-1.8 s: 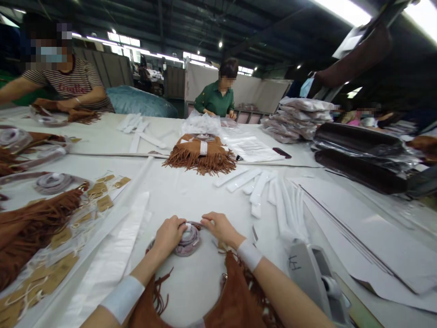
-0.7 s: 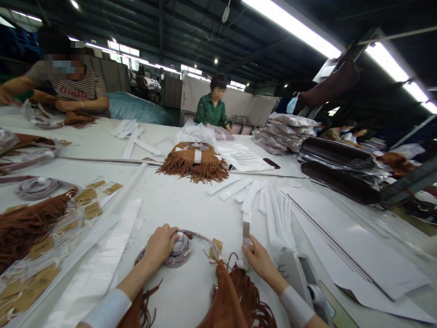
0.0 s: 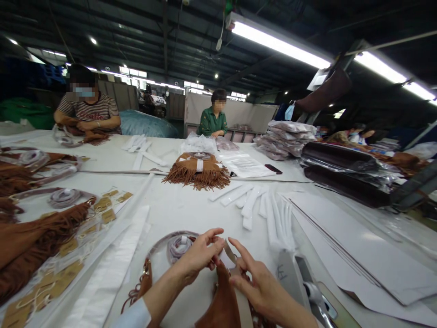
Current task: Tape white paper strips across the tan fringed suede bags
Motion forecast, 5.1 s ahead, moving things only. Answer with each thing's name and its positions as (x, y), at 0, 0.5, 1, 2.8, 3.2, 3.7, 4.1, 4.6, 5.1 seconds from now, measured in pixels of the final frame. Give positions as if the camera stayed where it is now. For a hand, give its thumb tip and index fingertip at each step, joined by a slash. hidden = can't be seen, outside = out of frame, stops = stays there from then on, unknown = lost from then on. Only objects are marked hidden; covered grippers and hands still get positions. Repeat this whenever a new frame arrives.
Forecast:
white paper strip: (234, 260) (235, 295) outside outside outside outside (221, 299) (191, 235) (192, 233)
left hand: (227, 241)/(225, 231) (225, 277)/(214, 283) (223, 297)/(211, 310) unknown
right hand: (235, 276)/(228, 239) (251, 307)/(244, 310) outside outside outside outside unknown

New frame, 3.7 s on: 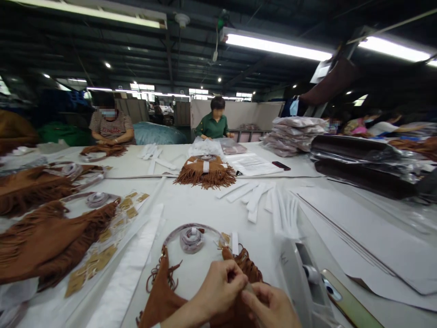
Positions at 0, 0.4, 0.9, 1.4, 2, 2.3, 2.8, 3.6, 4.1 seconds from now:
white paper strip: (246, 292) (222, 270) (199, 224) (200, 225) (215, 212) (209, 218) (197, 224) stops
left hand: (240, 277)/(241, 284) (213, 246)/(215, 263) (191, 223)/(193, 224) (188, 232)/(189, 231) (192, 225)/(191, 226) (192, 225)/(191, 226) (189, 225)/(190, 226) (188, 223)/(192, 222) (189, 222)/(193, 222)

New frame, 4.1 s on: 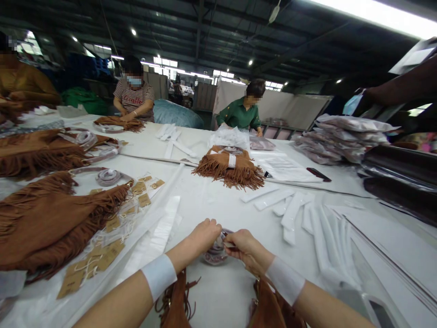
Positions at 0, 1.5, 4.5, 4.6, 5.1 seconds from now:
coiled bag strap: (216, 249) (212, 251) (213, 256) (212, 258) (215, 258)
white paper strip: (224, 237) (214, 236) (219, 239) stops
left hand: (214, 233)/(217, 233) (211, 237)/(211, 236) (212, 239)/(214, 239) (212, 240)/(214, 239) (213, 244)/(212, 245)
right hand: (221, 240)/(227, 239) (222, 246)/(216, 247) (223, 246)/(217, 247) (220, 247)/(216, 248) (225, 246)/(221, 250)

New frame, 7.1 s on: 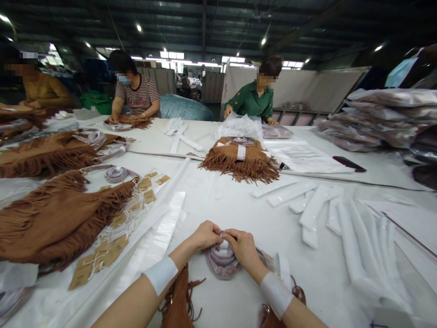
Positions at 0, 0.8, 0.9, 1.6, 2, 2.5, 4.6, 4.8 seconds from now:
left hand: (219, 243)/(222, 242) (220, 233)/(220, 238) (220, 231)/(222, 235) (222, 231)/(219, 239) (218, 242)/(224, 243) (217, 241)/(224, 240) (218, 248)/(218, 249) (218, 246)/(220, 245)
right hand: (224, 233)/(220, 238) (226, 244)/(220, 240) (227, 244)/(221, 240) (230, 242)/(223, 232) (227, 242)/(223, 239) (230, 246)/(219, 238) unknown

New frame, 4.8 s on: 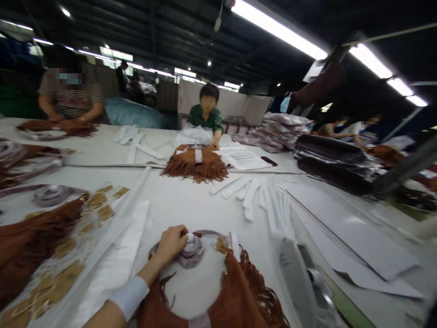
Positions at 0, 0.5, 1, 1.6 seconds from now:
piece of clear tape: (278, 303) (187, 231) (187, 231) (188, 234)
left hand: (184, 236)/(185, 236) (182, 234)/(184, 223) (184, 233)/(187, 234) (183, 234)/(187, 234)

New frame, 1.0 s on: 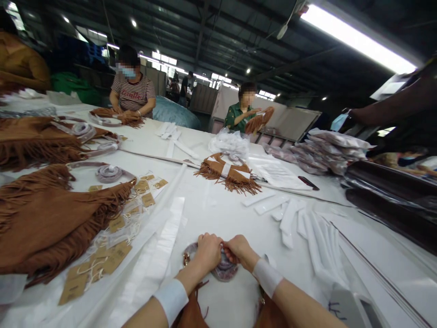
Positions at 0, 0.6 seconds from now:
right hand: (220, 233)/(221, 241) (226, 253)/(227, 245)

